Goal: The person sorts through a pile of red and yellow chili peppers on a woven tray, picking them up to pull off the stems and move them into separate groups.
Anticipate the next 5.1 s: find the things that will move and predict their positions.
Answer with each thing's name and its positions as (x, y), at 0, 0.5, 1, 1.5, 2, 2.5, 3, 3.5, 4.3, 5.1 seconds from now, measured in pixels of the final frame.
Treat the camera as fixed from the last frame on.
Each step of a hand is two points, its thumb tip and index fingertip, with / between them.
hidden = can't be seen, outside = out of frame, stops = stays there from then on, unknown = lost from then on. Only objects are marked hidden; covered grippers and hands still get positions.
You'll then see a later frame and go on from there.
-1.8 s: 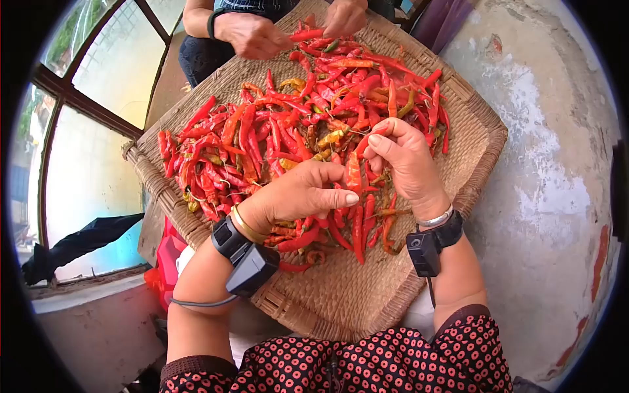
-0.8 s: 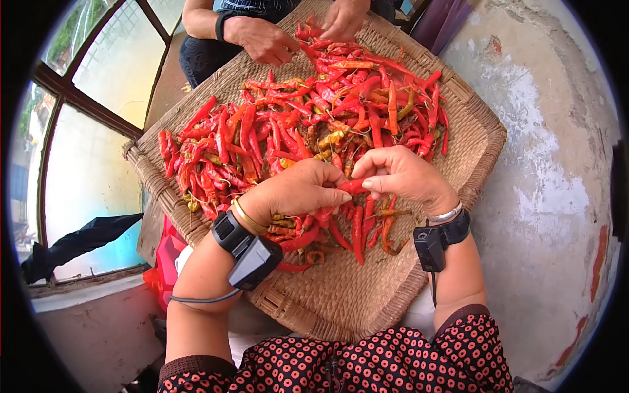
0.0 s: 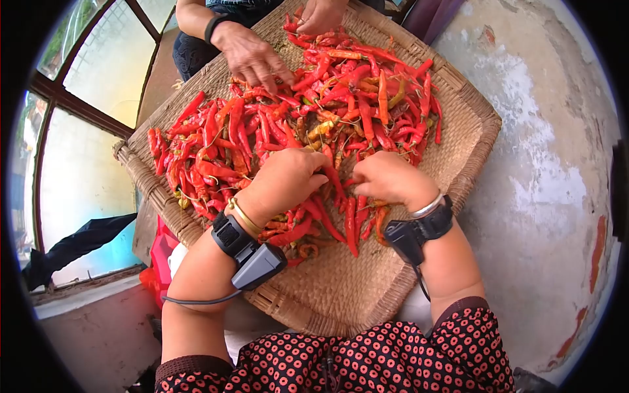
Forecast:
slender red chili: (334, 181) (345, 163) hidden hidden hidden hidden hidden hidden hidden hidden
short red chili: hidden hidden hidden (329, 159) (340, 177) (339, 164) (343, 149) hidden hidden hidden
left hand: (320, 178)/(323, 167) (321, 169)/(330, 149) (308, 117)/(293, 92) (320, 179)/(321, 163) (332, 189)/(336, 173) (338, 185)/(328, 178) (332, 182)/(319, 177) (320, 203)/(311, 193) (334, 212)/(339, 199) (305, 195)/(291, 181)
right hand: (357, 191)/(363, 181) (352, 177)/(355, 169) (355, 186)/(352, 172) (344, 186)/(341, 185) (353, 175)/(350, 170) (331, 169)/(327, 163) (355, 131)/(348, 126) (355, 237)/(348, 219) (354, 219)/(346, 218) (376, 194)/(377, 182)

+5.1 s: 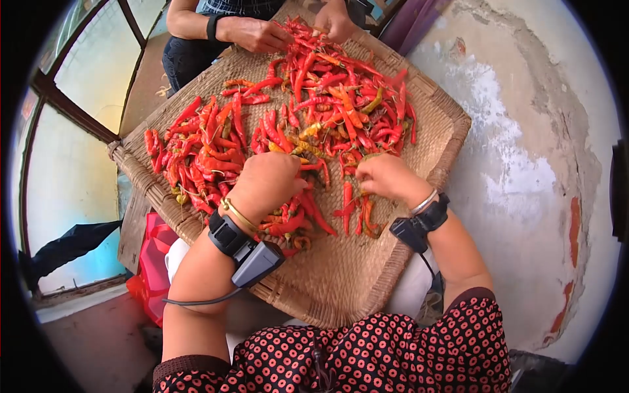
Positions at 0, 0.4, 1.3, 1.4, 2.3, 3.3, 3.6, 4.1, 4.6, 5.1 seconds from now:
long straight red chili: (347, 206) (347, 206) (346, 207) (345, 209) (341, 190) (308, 142) (319, 137) hidden hidden hidden
left hand: (301, 188)/(287, 176) (293, 193)/(292, 170) (285, 189)/(289, 170) (283, 187)/(288, 170) (286, 171)/(274, 166) (289, 121)/(293, 119) (296, 131)/(301, 123) (310, 167)/(307, 153) (300, 184)/(295, 166) (301, 187)/(297, 168)
right hand: (362, 188)/(361, 178) (363, 189)/(364, 182) (356, 192)/(349, 186) (358, 190)/(354, 183) (363, 185)/(361, 179) (323, 157)/(315, 163) (308, 147)/(302, 156) (346, 170)/(344, 160) (354, 199)/(363, 192) (349, 196)/(352, 189)

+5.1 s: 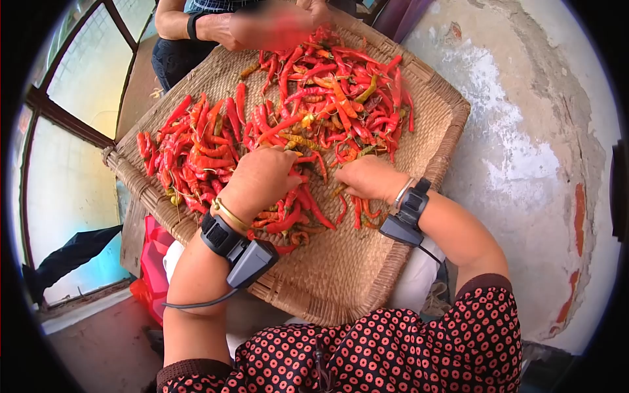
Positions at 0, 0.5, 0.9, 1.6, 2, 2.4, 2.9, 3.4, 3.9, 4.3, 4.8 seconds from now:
curved orange chili: (367, 208) (367, 208) (367, 208) (367, 208) (356, 192) (355, 186) stops
plump red chili: hidden hidden hidden (330, 173) (337, 184) (337, 184) (327, 187) (338, 161) (290, 77) hidden hidden
right hand: (347, 188)/(349, 181) (350, 120)/(347, 117) (362, 206)/(351, 198) (346, 168)/(346, 159) (365, 238)/(361, 228) (342, 176)/(340, 166) (333, 183)/(335, 178) (318, 151)/(318, 148) (334, 123)/(334, 116) (319, 167)/(321, 150) (320, 163)/(327, 151)

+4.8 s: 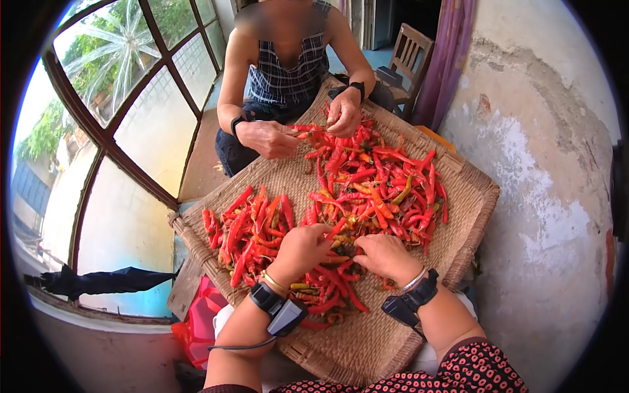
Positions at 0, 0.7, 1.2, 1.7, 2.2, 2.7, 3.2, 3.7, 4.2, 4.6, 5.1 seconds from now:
curved orange chili: (387, 277) (387, 277) (387, 277) (387, 277) (387, 277) (387, 277) (387, 277) (387, 277) (387, 278) (386, 279) (377, 264)
yellow-orange chili: hidden (337, 256) (338, 256) (339, 256) (344, 252) (373, 187) (387, 179) stops
small orange-red chili: hidden hidden hidden hidden hidden hidden (380, 224) (358, 260) hidden hidden hidden
left hand: (328, 241)/(328, 228) (330, 242)/(333, 241) (336, 252)/(337, 238) (335, 251)/(334, 248) (335, 253)/(336, 248) (324, 229)/(320, 219) (340, 260)/(341, 248) (347, 265)/(347, 260) (337, 231)/(336, 221) (350, 263)/(356, 249) (361, 260)/(360, 264)
right hand: (357, 259)/(364, 249) (377, 218)/(370, 211) (378, 216)/(371, 212) (354, 241)/(352, 230) (350, 250)/(348, 240) (381, 206)/(375, 215) (376, 233)/(380, 223) (363, 256)/(356, 254) (381, 285)/(376, 276) (378, 273)/(374, 267) (376, 241)/(367, 243)

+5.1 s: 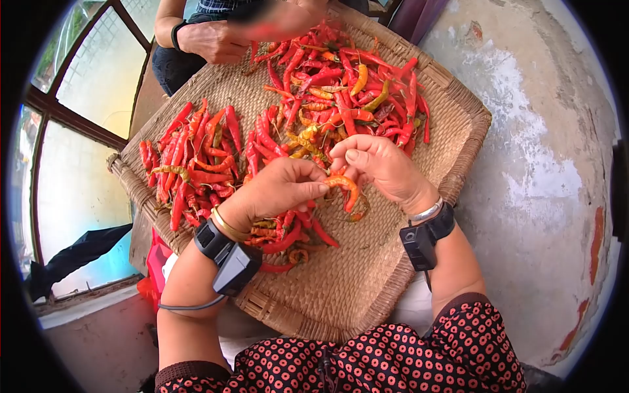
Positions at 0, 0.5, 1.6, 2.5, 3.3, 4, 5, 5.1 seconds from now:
tapered red chili: hidden hidden hidden (325, 189) (357, 45) hidden hidden hidden
left hand: (326, 182)/(325, 186) (313, 165)/(317, 155) (329, 189)/(327, 178) (309, 183)/(311, 166) (294, 193)/(296, 177) (296, 154)/(301, 145) (319, 194)/(319, 189) (313, 182)/(313, 177)
right hand: (346, 155)/(334, 159) (338, 188)/(329, 175) (344, 162)/(331, 156) (339, 196)/(337, 181) (367, 118)/(348, 99) (332, 173)/(328, 173) (328, 163)/(322, 147) (328, 171)/(322, 155)

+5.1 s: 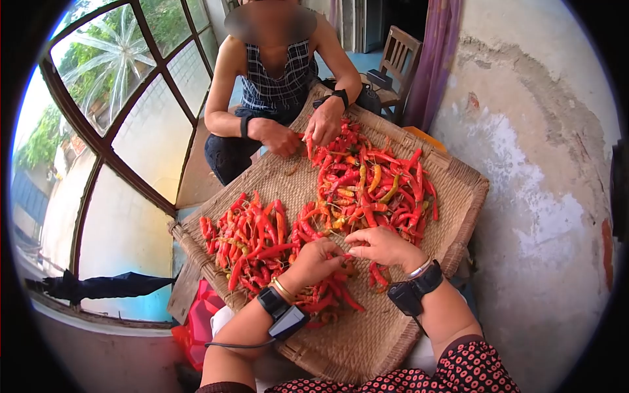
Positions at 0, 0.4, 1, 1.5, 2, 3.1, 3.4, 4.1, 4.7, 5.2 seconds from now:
thick red chili: hidden hidden hidden hidden hidden (338, 255) (362, 201) hidden hidden hidden
left hand: (341, 259)/(341, 256) (342, 267)/(341, 261) (311, 242)/(301, 232) (323, 258)/(320, 249) (323, 242)/(325, 243) (316, 236)/(313, 228) (316, 248)/(312, 228) (327, 246)/(330, 234) (337, 250)/(331, 247) (321, 244)/(327, 223)
right hand: (352, 251)/(348, 239) (354, 257)/(351, 255) (379, 204)/(386, 178) (348, 246)/(346, 237) (341, 259)/(339, 255) (347, 263)/(350, 265) (368, 216)/(364, 210) (342, 249)/(342, 240) (343, 232)/(341, 232) (388, 195)/(391, 183)

